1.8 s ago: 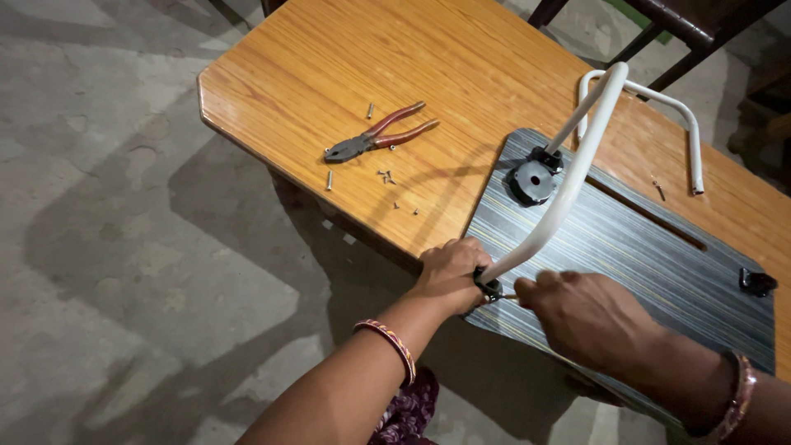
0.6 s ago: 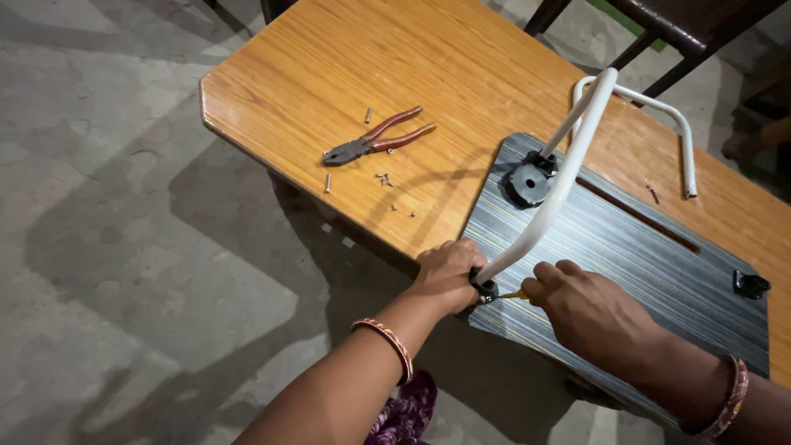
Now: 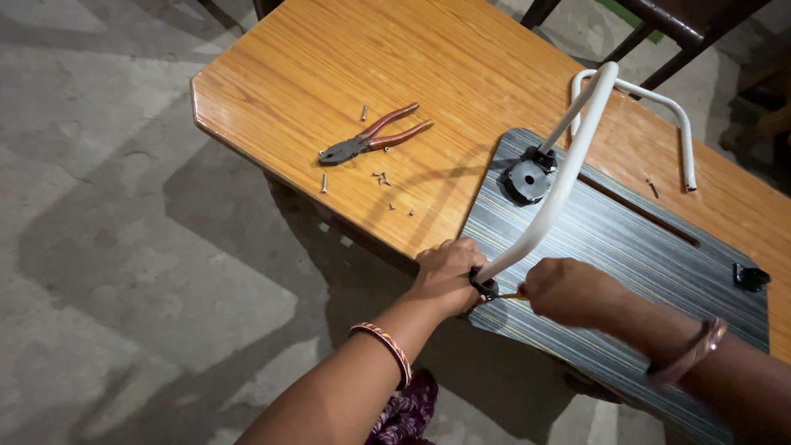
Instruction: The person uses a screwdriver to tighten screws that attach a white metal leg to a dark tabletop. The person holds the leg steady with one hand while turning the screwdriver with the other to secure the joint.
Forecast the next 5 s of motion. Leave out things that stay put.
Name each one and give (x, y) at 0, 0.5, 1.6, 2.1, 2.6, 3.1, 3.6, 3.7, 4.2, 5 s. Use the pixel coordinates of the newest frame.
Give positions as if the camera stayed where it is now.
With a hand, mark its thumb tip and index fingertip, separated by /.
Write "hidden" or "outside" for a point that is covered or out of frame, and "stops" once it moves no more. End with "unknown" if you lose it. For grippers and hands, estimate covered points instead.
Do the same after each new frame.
yellow-handled screwdriver: (520, 297) (522, 302) (518, 293) (511, 296) (508, 291) (519, 294) (510, 299) (505, 291) (528, 304) (515, 297)
right hand: (527, 301)/(533, 289) (539, 307)/(540, 310) (535, 305)/(525, 294) (545, 320)/(520, 303) (527, 291)/(527, 292) (539, 299)/(536, 293) (521, 307)/(527, 302) (522, 290)/(522, 291) (541, 307)/(538, 303) (555, 326)/(525, 295)

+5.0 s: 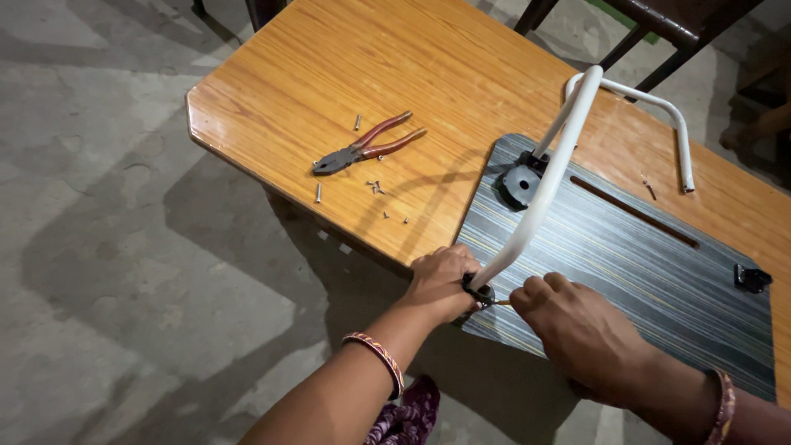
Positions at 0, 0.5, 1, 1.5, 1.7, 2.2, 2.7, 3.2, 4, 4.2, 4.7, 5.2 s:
yellow-handled screwdriver: (509, 303) (517, 303) (527, 310) (516, 301) (513, 302) (511, 301) (508, 302) (511, 306) (510, 306) (516, 303) (514, 305) (508, 305)
right hand: (550, 332)/(519, 301) (519, 298)/(531, 307) (541, 309)/(537, 314) (545, 302)/(519, 292) (543, 309)/(513, 293) (543, 313)/(512, 295) (557, 334)/(514, 306) (541, 330)/(507, 299) (520, 306)/(519, 305) (523, 297)/(530, 295) (535, 312)/(516, 301) (517, 305)/(518, 303)

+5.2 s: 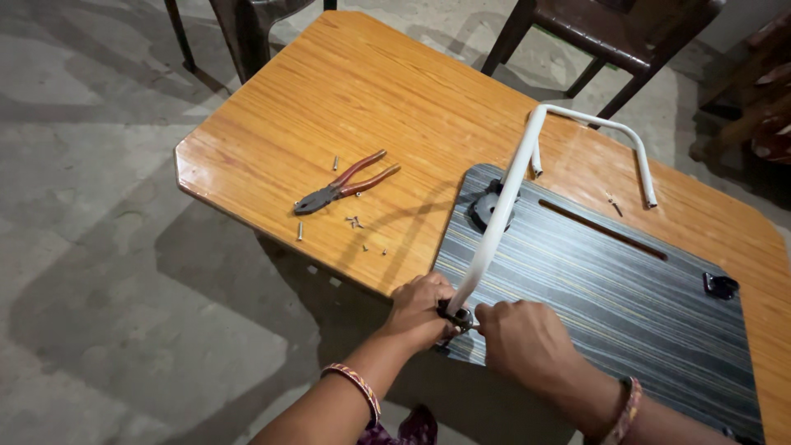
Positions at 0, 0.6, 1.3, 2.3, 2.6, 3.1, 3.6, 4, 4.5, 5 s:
yellow-handled screwdriver: (477, 328) (489, 321) (558, 302) (571, 302) (539, 299) (512, 296) (511, 290) (510, 289) (530, 286) (545, 288)
left hand: (456, 331)/(458, 309) (457, 310)/(460, 305) (450, 329)/(463, 301) (441, 272)/(446, 266) (433, 280)/(429, 281) (412, 295)/(410, 289) (362, 255)/(370, 256) (363, 263)/(368, 263) (394, 257)/(399, 261) (459, 298)/(471, 300)
right hand: (484, 327)/(486, 325) (489, 326)/(498, 333) (566, 316)/(560, 317) (566, 317)/(566, 321) (535, 312)/(533, 319) (512, 310)/(513, 315) (506, 303)/(510, 313) (506, 304)/(508, 311) (522, 295)/(525, 301) (538, 300)/(535, 306)

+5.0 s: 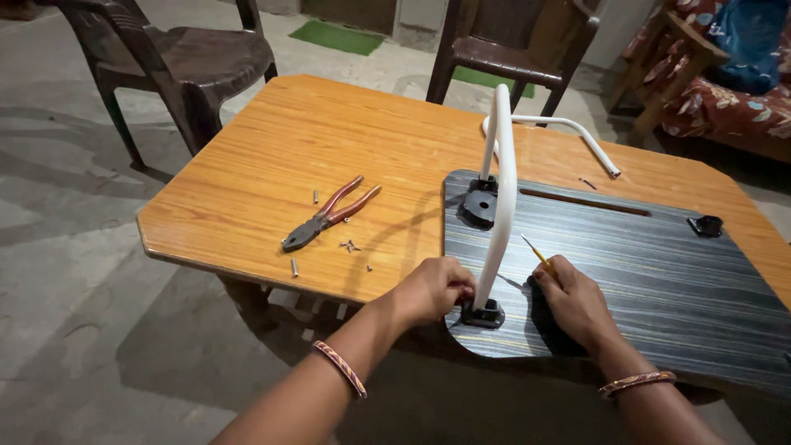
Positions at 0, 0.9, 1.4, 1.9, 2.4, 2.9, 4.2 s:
yellow-handled screwdriver: (543, 260) (546, 259) (547, 263) (547, 261) (545, 257) (546, 277) (513, 329)
small metal screw: hidden hidden (476, 288) hidden hidden hidden (474, 322)
left hand: (464, 289)/(477, 289) (454, 289)/(471, 292) (471, 288)/(470, 285) (467, 296)/(479, 289) (461, 300)/(474, 290) (473, 320)/(472, 309) (473, 333)/(474, 321)
right hand: (540, 272)/(540, 283) (543, 268)/(541, 283) (539, 267)/(544, 273) (545, 270)/(545, 284) (539, 265)/(546, 275) (551, 298)/(550, 289) (526, 341)/(518, 324)

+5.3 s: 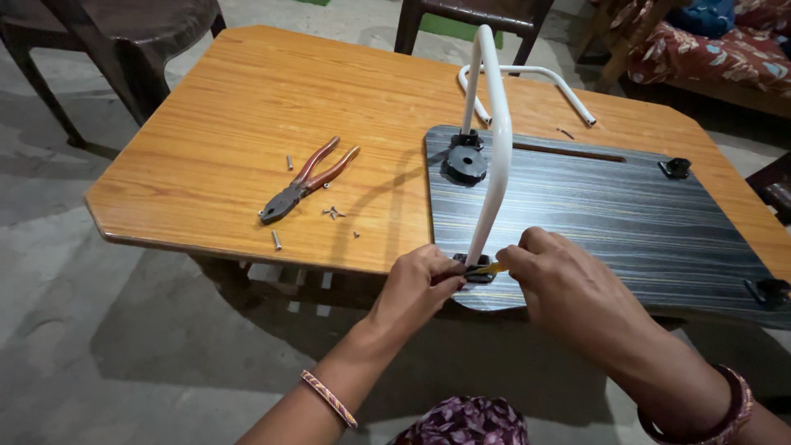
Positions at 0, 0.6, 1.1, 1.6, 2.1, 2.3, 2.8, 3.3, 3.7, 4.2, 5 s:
yellow-handled screwdriver: (493, 268) (487, 268) (479, 266) (479, 265) (487, 263) (483, 264) (481, 265) stops
right hand: (526, 275)/(502, 262) (517, 273)/(495, 258) (515, 274)/(480, 257) (494, 269)/(495, 261) (502, 264)/(495, 246) (491, 266)/(503, 253) (480, 268)/(505, 263) (480, 266)/(497, 256) (479, 267)/(496, 257) (480, 252)/(495, 243) (470, 250)/(498, 248)

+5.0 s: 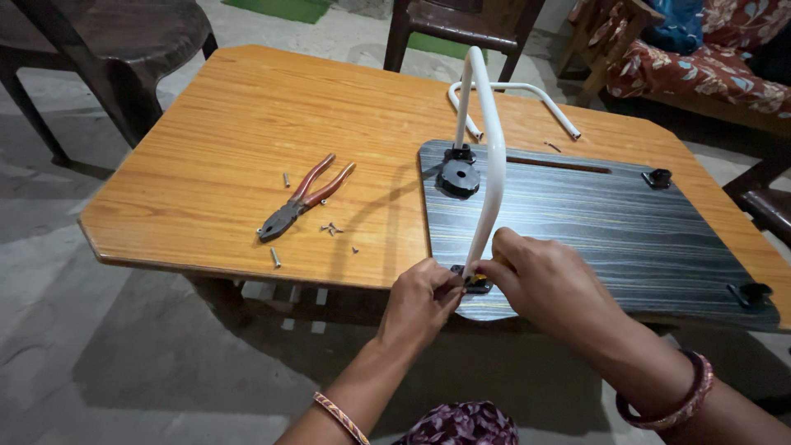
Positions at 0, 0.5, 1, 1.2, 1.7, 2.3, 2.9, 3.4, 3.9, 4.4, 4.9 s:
right hand: (475, 265)/(502, 261) (480, 264)/(506, 264) (484, 266)/(507, 265) (487, 266)/(507, 264) (497, 307)/(475, 265) (494, 268)/(485, 258) (488, 271)/(495, 262) (495, 274)/(507, 266) (496, 272)/(488, 261) (500, 271)/(485, 255) (497, 270)/(492, 257)

